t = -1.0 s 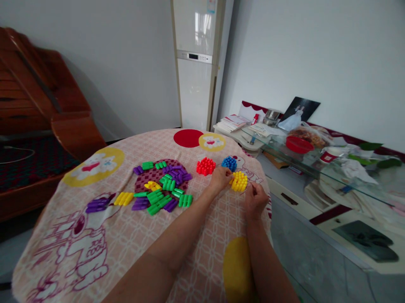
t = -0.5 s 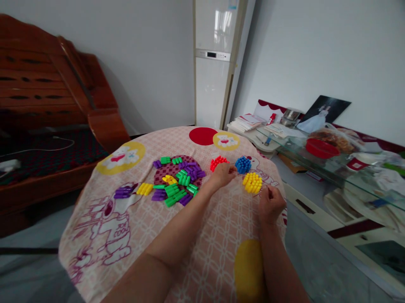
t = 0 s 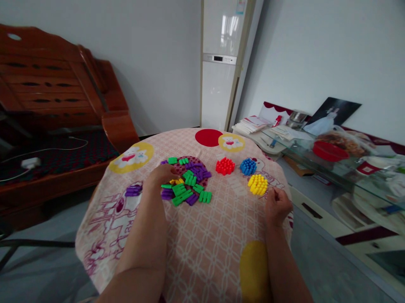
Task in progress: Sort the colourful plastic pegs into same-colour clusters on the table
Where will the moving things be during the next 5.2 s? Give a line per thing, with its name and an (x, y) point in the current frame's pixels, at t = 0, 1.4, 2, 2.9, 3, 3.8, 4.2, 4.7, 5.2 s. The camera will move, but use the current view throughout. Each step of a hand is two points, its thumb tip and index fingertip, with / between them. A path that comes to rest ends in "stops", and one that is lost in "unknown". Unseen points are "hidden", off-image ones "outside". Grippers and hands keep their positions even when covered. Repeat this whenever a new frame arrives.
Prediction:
yellow plastic peg: (179, 181) (250, 181) (249, 181) hidden hidden hidden hidden hidden hidden
yellow plastic peg: (173, 182) (173, 182) (173, 182) (220, 177) (230, 180) (247, 181) hidden hidden hidden
yellow plastic peg: (153, 188) (153, 188) (153, 188) (153, 188) (153, 188) (153, 188) (153, 189) (152, 191) (220, 183)
left hand: (179, 178)/(175, 180) (247, 175)/(247, 177) (222, 176)/(223, 175) (214, 175)/(219, 174) (224, 179)/(230, 178) (236, 179)/(244, 177) (186, 173)/(188, 169) (155, 189)/(158, 184) (224, 178)/(221, 180)

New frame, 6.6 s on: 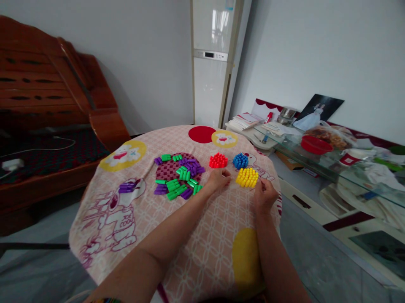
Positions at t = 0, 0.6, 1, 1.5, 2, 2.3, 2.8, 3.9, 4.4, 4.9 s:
green plastic peg: (177, 157) (177, 157) (177, 157) (177, 157) (180, 159) (196, 165) (226, 175) (223, 173) stops
green plastic peg: (166, 157) (166, 157) (166, 157) (166, 157) (166, 157) (166, 157) (166, 157) (172, 166) (198, 159) (224, 175)
bunch of purple pegs: (193, 167) (192, 167) (194, 171) (178, 179) (175, 182) stops
left hand: (230, 179)/(231, 179) (196, 177)/(199, 175) (199, 170)/(195, 161) (189, 178)/(185, 172) (184, 161)/(180, 157) (184, 164)/(185, 162) (223, 178)/(229, 170) (173, 170)/(171, 165) (194, 162)/(196, 159) (222, 177)/(223, 173)
right hand: (259, 181)/(257, 181) (229, 191)/(229, 194) stops

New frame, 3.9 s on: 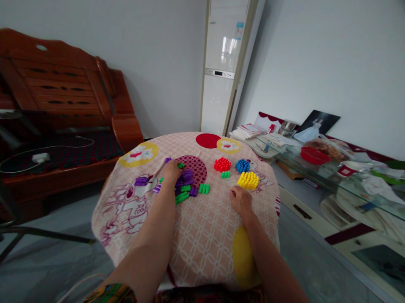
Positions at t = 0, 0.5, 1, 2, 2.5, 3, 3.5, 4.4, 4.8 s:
green plastic peg: (180, 166) (205, 160) (227, 177) (226, 177) hidden hidden hidden hidden hidden
green plastic peg: (170, 176) (170, 176) (170, 176) (213, 176) (228, 176) (229, 179) (226, 180) hidden hidden
green plastic peg: hidden hidden (167, 179) (167, 179) (167, 179) (167, 179) (167, 179) (170, 179) (190, 167)
left hand: (181, 170)/(179, 165) (201, 163)/(202, 160) (225, 178)/(226, 175) unknown

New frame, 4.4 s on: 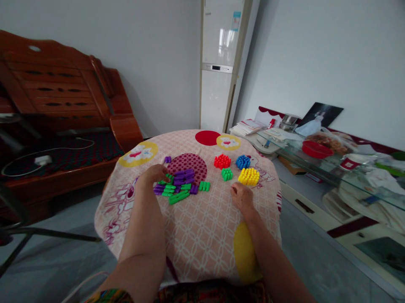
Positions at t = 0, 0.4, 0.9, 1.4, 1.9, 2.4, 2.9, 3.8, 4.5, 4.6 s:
green plastic peg: (170, 178) (189, 165) (231, 177) (228, 177) (228, 177) (227, 179) hidden hidden hidden hidden
green plastic peg: (168, 190) (168, 190) (168, 190) (168, 190) (168, 190) (168, 191) (167, 191) (221, 172) (223, 175) hidden
left hand: (168, 181)/(167, 180) (189, 163)/(187, 164) (230, 181)/(230, 179) (229, 181)/(226, 172) (227, 182)/(223, 171) (195, 169)/(194, 168) (167, 191)/(170, 187) (216, 173)/(221, 171) (201, 183)/(203, 181) (202, 188)/(204, 184)

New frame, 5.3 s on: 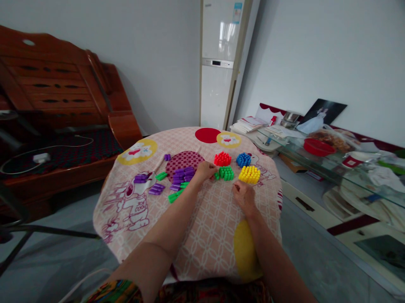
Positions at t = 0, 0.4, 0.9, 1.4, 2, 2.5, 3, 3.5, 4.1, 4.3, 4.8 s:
green plastic peg: (180, 194) (180, 194) (180, 194) (180, 194) (185, 194) (221, 179) (220, 170) (220, 173) stops
green plastic peg: (173, 198) (173, 198) (173, 198) (173, 198) (176, 197) (220, 186) (229, 185) (233, 180) stops
green plastic peg: (161, 176) (161, 176) (161, 176) (161, 176) (161, 176) (161, 176) (161, 176) (161, 176) (161, 176) (161, 176) (180, 172)
left hand: (217, 170)/(217, 173) (218, 167)/(218, 169) (219, 171)/(220, 169) (187, 171)/(188, 171) (184, 189)/(188, 185) (222, 178)/(219, 176) (220, 172)/(219, 170) (220, 180)/(220, 176) (220, 180)/(219, 177) (218, 177)/(217, 174) (170, 174)/(164, 173)
right hand: (235, 186)/(233, 189) (235, 186)/(233, 189) (234, 186)/(233, 189) (235, 186)/(234, 189) (235, 186)/(233, 189) (233, 185)/(233, 191) (230, 187)/(231, 190) (233, 183)/(234, 185) (233, 179)/(232, 180) (234, 180)/(233, 179) (237, 183)/(235, 184)

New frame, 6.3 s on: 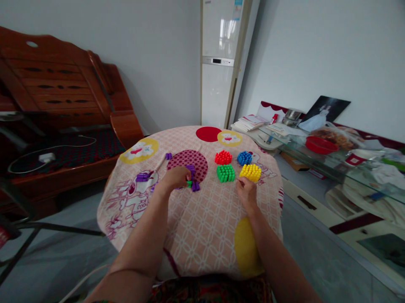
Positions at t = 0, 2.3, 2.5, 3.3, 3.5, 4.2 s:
purple plastic peg: (168, 156) (172, 156) (177, 170) hidden hidden hidden
purple plastic peg: (142, 177) (142, 177) (142, 177) (145, 175) (156, 168) (230, 189)
left hand: (184, 183)/(189, 181) (175, 159)/(174, 156) (177, 163)/(180, 163) (150, 172)/(147, 172) (166, 164)/(166, 163) (224, 185)/(225, 187)
right hand: (238, 181)/(235, 183) (238, 182)/(236, 183) (237, 182)/(236, 184) (239, 188)/(236, 188) (237, 189)/(234, 189) (235, 192)/(233, 190)

